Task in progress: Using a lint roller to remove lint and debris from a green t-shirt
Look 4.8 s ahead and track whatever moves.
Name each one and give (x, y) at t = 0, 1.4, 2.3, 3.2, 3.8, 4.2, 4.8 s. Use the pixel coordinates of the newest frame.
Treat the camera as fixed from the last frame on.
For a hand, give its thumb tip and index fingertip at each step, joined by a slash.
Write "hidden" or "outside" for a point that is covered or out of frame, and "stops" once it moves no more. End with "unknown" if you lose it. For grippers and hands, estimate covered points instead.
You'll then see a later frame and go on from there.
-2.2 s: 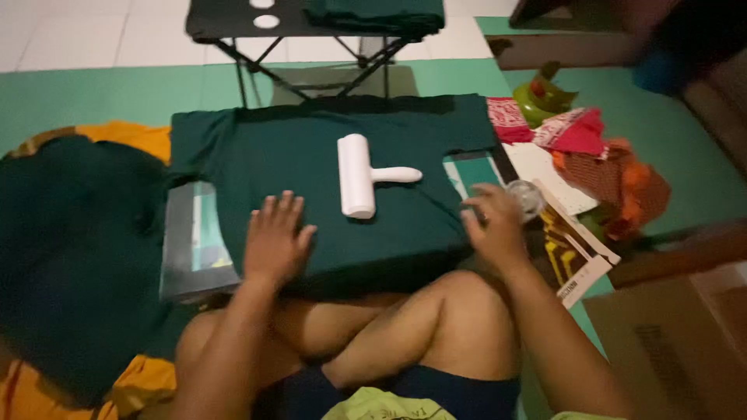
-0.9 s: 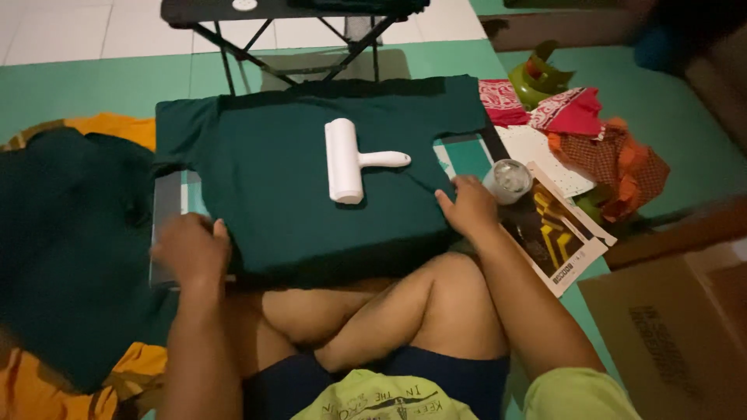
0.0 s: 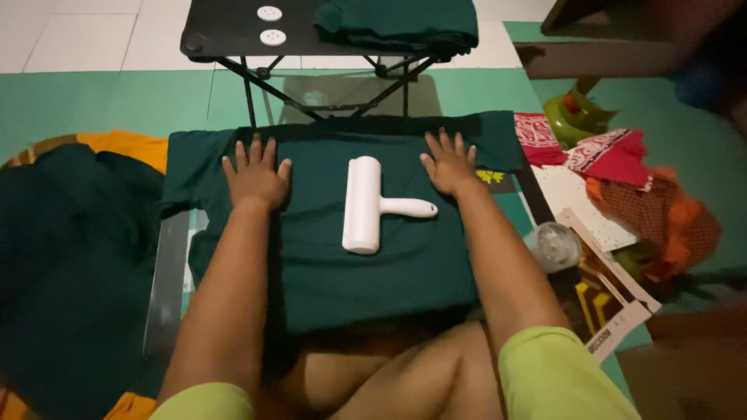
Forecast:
white lint roller: (372, 205) (367, 189) (401, 211) (392, 207) (381, 219) (454, 208) (463, 211)
left hand: (288, 162)/(271, 143) (334, 221)/(317, 196) (370, 185)/(369, 165) (326, 205)/(313, 178) stops
right hand: (424, 156)/(428, 135) (392, 173)/(393, 170) (430, 192)/(424, 189) (423, 190)/(419, 190) (410, 200)/(407, 200) (486, 189)/(483, 186) (495, 193)/(491, 192)

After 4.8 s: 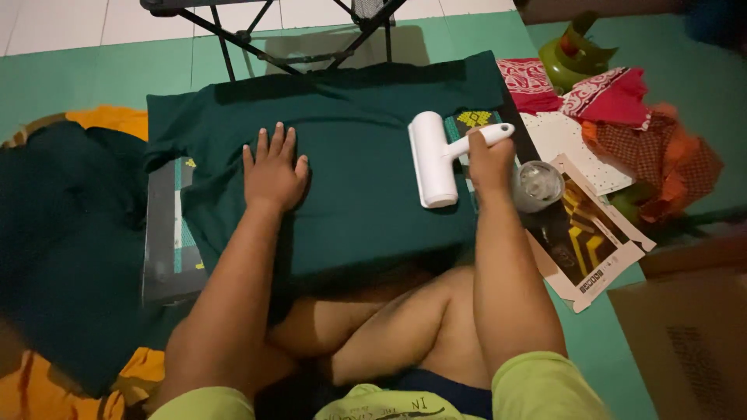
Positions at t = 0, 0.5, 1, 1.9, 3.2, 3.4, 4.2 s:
white lint roller: (442, 156) (423, 145) (361, 179) (432, 163) (395, 137) (381, 144) (429, 141)
left hand: (304, 159)/(291, 133) (305, 159)/(292, 133) (303, 160)/(290, 135) (304, 159)/(291, 134) (340, 145)/(334, 123) (337, 143)/(333, 121) (332, 146)/(330, 123)
right hand: (473, 135)/(469, 134) (455, 129)/(460, 133) (385, 154)/(383, 154) (459, 141)/(458, 144) (428, 117)/(425, 120) (407, 121)/(408, 135) (459, 118)/(461, 120)

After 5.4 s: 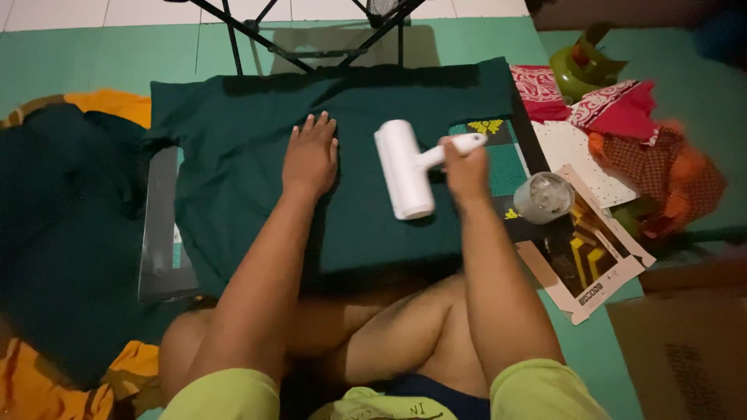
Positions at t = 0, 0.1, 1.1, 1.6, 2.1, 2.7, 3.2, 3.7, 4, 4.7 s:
white lint roller: (414, 166) (444, 160) (407, 105) (403, 99) (425, 105) (398, 167) (370, 172) (445, 165) (373, 182) (388, 183)
left hand: (334, 140)/(334, 123) (334, 137)/(332, 123) (287, 99)/(283, 94) (283, 72)/(280, 73) (311, 157)/(295, 128) (316, 164)/(306, 137) (322, 168)/(307, 137) (307, 172)/(290, 141) stops
right hand: (447, 142)/(446, 143) (481, 134)/(478, 137) (450, 87)/(442, 94) (445, 80)/(435, 87) (464, 78)/(455, 87) (428, 138)/(430, 145) (398, 148)/(398, 147) (483, 141)/(480, 142) (400, 156)/(400, 157) (419, 158)/(420, 159)

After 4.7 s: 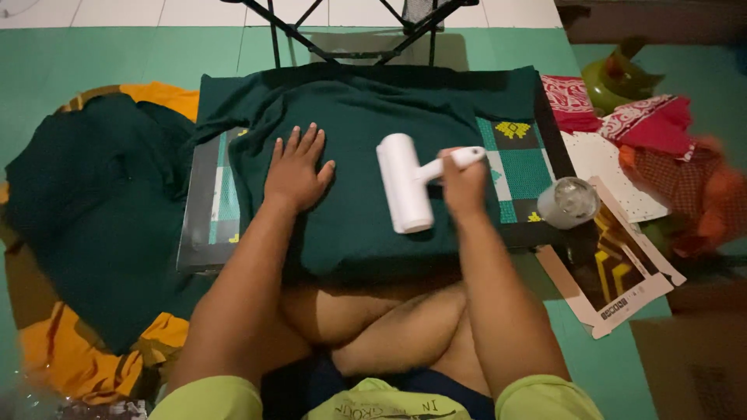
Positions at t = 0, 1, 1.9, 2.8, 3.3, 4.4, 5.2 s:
white lint roller: (413, 180) (491, 170) (435, 170) (447, 135) (454, 152) (429, 172) (420, 189)
left hand: (332, 162)/(321, 134) (322, 162)/(310, 134) (323, 161)/(311, 132) (322, 127)/(312, 108) (342, 216)/(328, 177) (347, 183)/(346, 157) (344, 184)/(348, 158)
right hand: (444, 157)/(446, 158) (528, 147)/(527, 148) (477, 152)/(475, 154) (489, 111)/(485, 116) (503, 136)/(489, 141) (470, 148)/(469, 153) (463, 170)/(459, 173)

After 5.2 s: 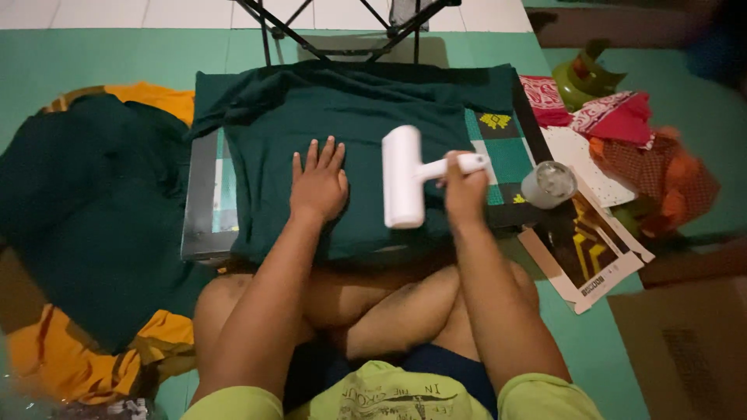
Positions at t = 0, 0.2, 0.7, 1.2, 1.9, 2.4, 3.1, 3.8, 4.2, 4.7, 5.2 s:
white lint roller: (412, 175) (403, 184) (407, 178) (454, 177) (466, 180) (431, 154) (424, 168) (457, 174) (441, 184) (432, 171) (482, 186)
dark green t-shirt: (353, 161) (354, 159) (357, 160) (355, 161) (356, 158) (347, 151) (343, 151) (339, 152) (341, 152) stops
left hand: (341, 172)/(343, 148) (339, 175)/(341, 148) (340, 173)/(341, 149) (340, 173)/(340, 147) (340, 173)/(340, 148) (302, 149)/(294, 126) (363, 193)/(359, 165) (353, 189)/(353, 162) stops
right hand: (451, 155)/(448, 159) (435, 161)/(434, 164) (446, 161)/(444, 161) (492, 156)/(490, 160) (502, 159)/(502, 161) (468, 129)/(463, 134) (467, 145)/(462, 149) (496, 150)/(498, 154) (475, 159)/(478, 161) (470, 149)/(469, 154) (515, 163)/(519, 165)

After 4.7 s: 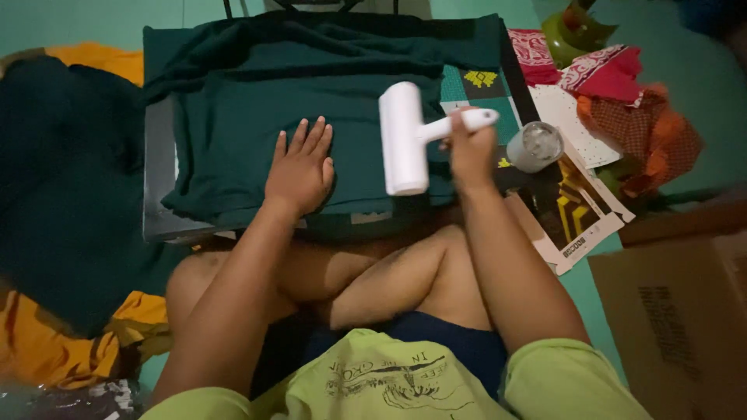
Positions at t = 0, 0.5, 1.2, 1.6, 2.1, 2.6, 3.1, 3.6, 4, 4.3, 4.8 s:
white lint roller: (414, 136) (468, 151) (429, 147) (415, 52) (384, 106) stops
right hand: (454, 112)/(454, 117) (502, 125)/(505, 128) (462, 118)/(463, 124) (430, 94)/(440, 80) (500, 171)/(503, 168) (465, 202)/(467, 200) (476, 198)/(474, 186) (506, 183)/(504, 184) (462, 182)/(464, 177) (485, 176)/(480, 177) (463, 182)/(465, 175)

